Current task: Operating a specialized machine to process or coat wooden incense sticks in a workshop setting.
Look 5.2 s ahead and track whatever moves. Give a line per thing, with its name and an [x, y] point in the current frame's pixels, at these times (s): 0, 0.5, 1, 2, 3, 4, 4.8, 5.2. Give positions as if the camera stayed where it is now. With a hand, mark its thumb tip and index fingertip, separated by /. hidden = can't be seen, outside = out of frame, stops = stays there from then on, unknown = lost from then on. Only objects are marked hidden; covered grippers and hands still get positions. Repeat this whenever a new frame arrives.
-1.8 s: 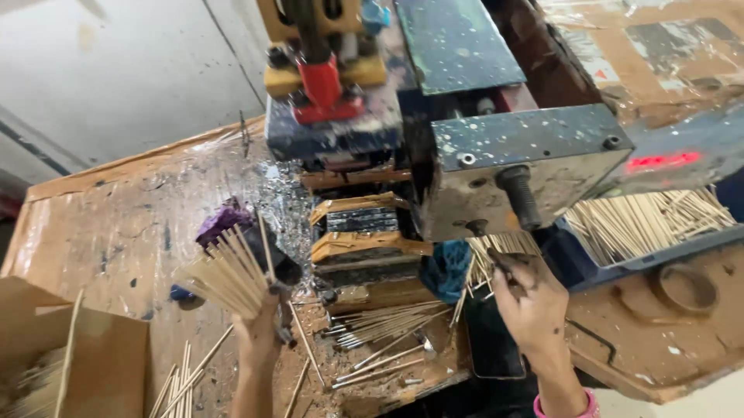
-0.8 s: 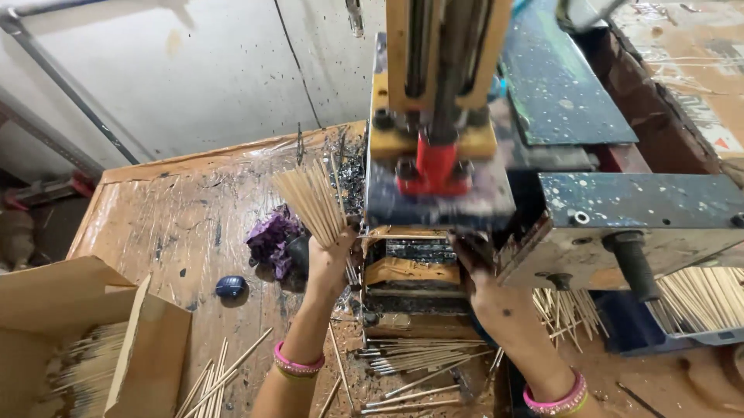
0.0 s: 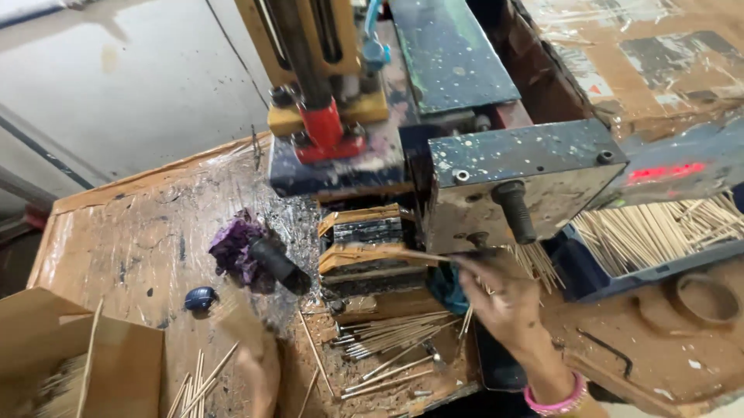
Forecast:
bundle of wooden sticks: [238, 323] [354, 347] [263, 213] [230, 311] [272, 212] [327, 312] [270, 207] [264, 205]
thin wooden stick: hidden [395, 322] [360, 232] [530, 253] hidden hidden hidden hidden
thin wooden stick: hidden hidden hidden [285, 288] [365, 224] hidden hidden hidden
thin wooden stick: hidden hidden hidden hidden hidden [390, 304] [364, 226] hidden
left hand: [269, 332]/[263, 322] [332, 343]/[342, 348] [308, 235]/[311, 245] [282, 322]/[292, 328] [312, 230]/[313, 238] [343, 336]/[348, 337] [312, 229]/[311, 236] [304, 228]/[300, 234]
right hand: [462, 272]/[460, 254] [417, 313]/[408, 298] [421, 246]/[403, 228] [518, 267]/[523, 250] [426, 247]/[407, 221] [454, 311]/[443, 289] [436, 247]/[409, 222] [428, 239]/[410, 212]

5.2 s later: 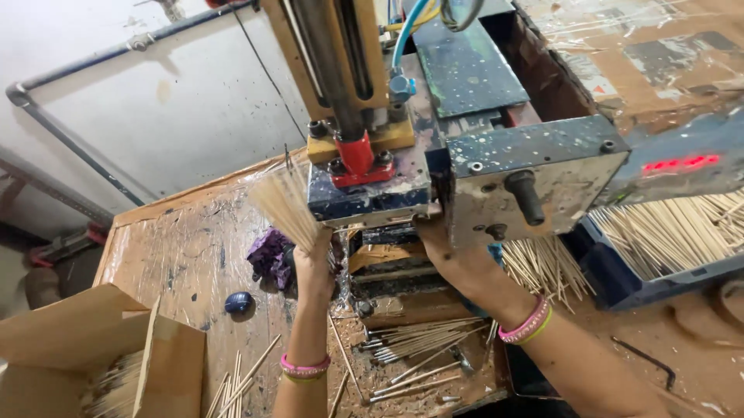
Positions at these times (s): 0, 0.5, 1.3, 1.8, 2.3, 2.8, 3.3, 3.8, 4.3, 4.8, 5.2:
bundle of wooden sticks: [287, 209] [287, 297] [290, 203] [281, 207] [261, 292] [277, 250] [289, 216] [284, 258] [335, 347] [280, 221] [294, 217]
thin wooden stick: hidden [346, 286] [378, 221] hidden hidden hidden hidden hidden hidden hidden hidden
thin wooden stick: hidden hidden hidden hidden [299, 274] [313, 236] [340, 234] [369, 232] hidden hidden hidden
thin wooden stick: hidden hidden hidden hidden hidden hidden hidden hidden [383, 330] [364, 236] [368, 242]
left hand: [323, 231]/[320, 237] [322, 316]/[329, 319] [328, 226]/[326, 237] [320, 236]/[321, 244] [300, 308]/[306, 312] [313, 275]/[319, 276] [324, 235]/[325, 249] [313, 280]/[320, 289] [370, 373]/[374, 366] [321, 245]/[325, 251] [331, 236]/[332, 245]
right hand: [438, 241]/[420, 214] [513, 280]/[514, 258] [427, 246]/[408, 220] [436, 258]/[419, 233] [515, 270]/[516, 250] [421, 280]/[408, 267] [434, 252]/[416, 228] [444, 247]/[438, 234] [435, 319]/[432, 311] [429, 251]/[403, 234] [446, 256]/[428, 231]

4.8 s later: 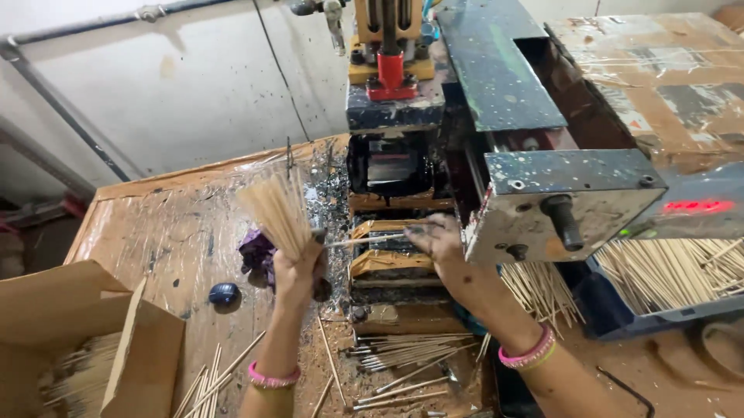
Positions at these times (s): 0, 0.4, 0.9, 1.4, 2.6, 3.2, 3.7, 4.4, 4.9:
bundle of wooden sticks: [279, 216] [294, 213] [276, 265] [381, 330] [270, 247] [347, 341] [272, 211] [287, 219] [305, 322]
thin wooden stick: [366, 239] [371, 245] [378, 253] hidden hidden hidden hidden hidden hidden
thin wooden stick: hidden hidden hidden [417, 327] [368, 236] hidden hidden hidden hidden
thin wooden stick: hidden hidden hidden hidden hidden [388, 323] [358, 236] [375, 231] hidden
left hand: [319, 244]/[323, 251] [331, 236]/[332, 245] [313, 279]/[320, 280] [373, 338]/[378, 334] [309, 256]/[318, 255] [345, 339]/[351, 337] [314, 237]/[320, 233] [321, 242]/[330, 241] [332, 330]/[338, 339]
right hand: [433, 259]/[409, 240] [449, 266]/[433, 239] [452, 266]/[448, 250] [450, 326]/[448, 319] [445, 259]/[442, 249] [426, 328]/[418, 304] [424, 248]/[401, 233] [440, 253]/[430, 232] [485, 318]/[479, 293]

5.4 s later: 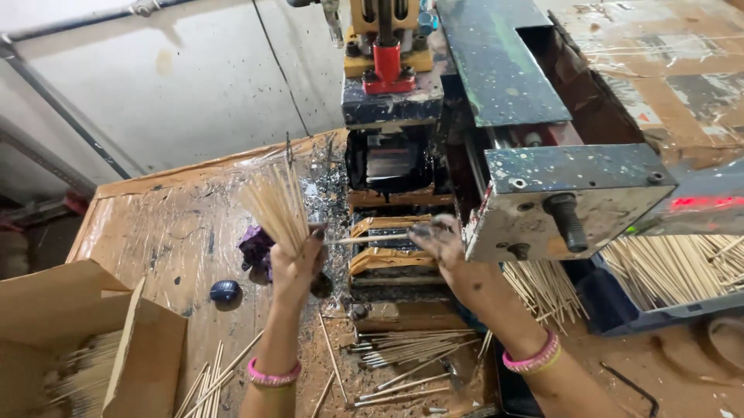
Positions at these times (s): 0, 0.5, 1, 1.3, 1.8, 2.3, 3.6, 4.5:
bundle of wooden sticks: [279, 209] [303, 205] [281, 258] [267, 298] [290, 235] [302, 204] [340, 302] [310, 197]
thin wooden stick: hidden hidden hidden [308, 272] [378, 260] hidden hidden hidden
left hand: [320, 240]/[327, 238] [339, 227]/[336, 239] [313, 270]/[320, 268] [307, 313]/[320, 323] [326, 257]/[337, 251] [334, 228]/[335, 240] [337, 305]/[339, 312] [338, 229]/[337, 245]
right hand: [443, 253]/[418, 237] [450, 272]/[440, 240] [467, 270]/[464, 257] [517, 308]/[523, 286] [439, 277]/[421, 259] [446, 258]/[432, 231] [430, 284]/[421, 264] [447, 249]/[452, 242]

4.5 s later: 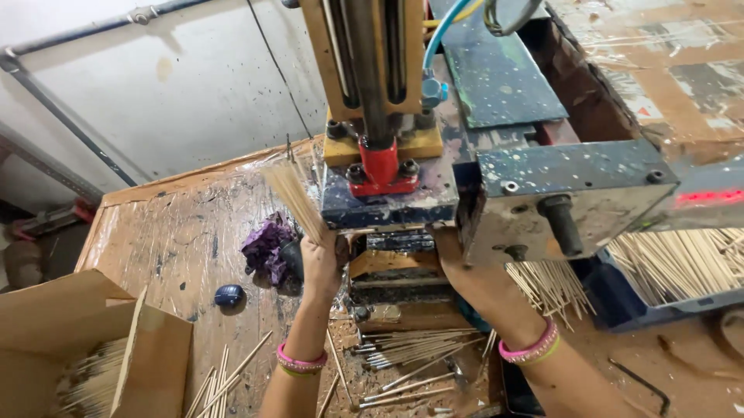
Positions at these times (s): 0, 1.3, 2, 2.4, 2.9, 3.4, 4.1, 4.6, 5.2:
bundle of wooden sticks: [296, 200] [287, 207] [257, 266] [357, 341] [284, 202] [288, 208] [300, 324] [270, 231] [287, 211]
thin wooden stick: hidden [372, 229] [398, 250] hidden hidden hidden hidden hidden hidden
thin wooden stick: hidden hidden hidden [412, 308] [369, 230] hidden hidden hidden hidden
thin wooden stick: hidden hidden hidden hidden hidden hidden [363, 295] [358, 247] hidden
left hand: [328, 230]/[329, 247] [322, 228]/[323, 249] [291, 279]/[303, 280] [353, 327]/[359, 319] [319, 232]/[320, 250] [324, 231]/[321, 244] [329, 319]/[334, 309] [306, 254]/[307, 270] [320, 229]/[319, 242]
right hand: [438, 246]/[443, 238] [434, 255]/[413, 225] [476, 273]/[471, 258] [444, 306]/[439, 289] [432, 248]/[413, 228] [436, 277]/[427, 251] [492, 307]/[499, 279] [422, 256]/[400, 239] [439, 259]/[421, 233]

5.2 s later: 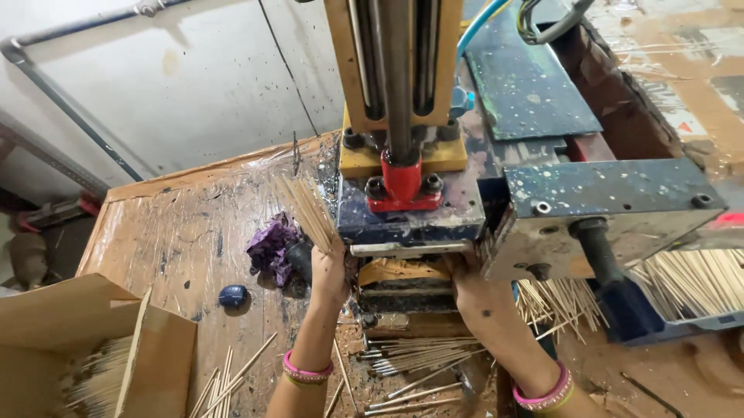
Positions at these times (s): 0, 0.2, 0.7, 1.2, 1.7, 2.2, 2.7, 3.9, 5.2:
bundle of wooden sticks: [308, 214] [307, 209] [238, 351] [333, 281] [313, 208] [293, 243] [335, 336] [313, 220] [306, 208]
left hand: [341, 234]/[339, 247] [337, 237]/[335, 255] [269, 358]/[265, 350] [346, 308]/[345, 322] [348, 236]/[345, 248] [330, 259]/[339, 255] [362, 344]/[367, 347] [339, 242]/[341, 264] [344, 233]/[344, 249]
right hand: [465, 274]/[448, 245] [455, 256]/[449, 237] [539, 301]/[551, 279] [455, 306]/[449, 296] [465, 265]/[453, 242] [473, 266]/[463, 245] [494, 334]/[488, 303] [473, 267]/[462, 239] [450, 260]/[430, 235]

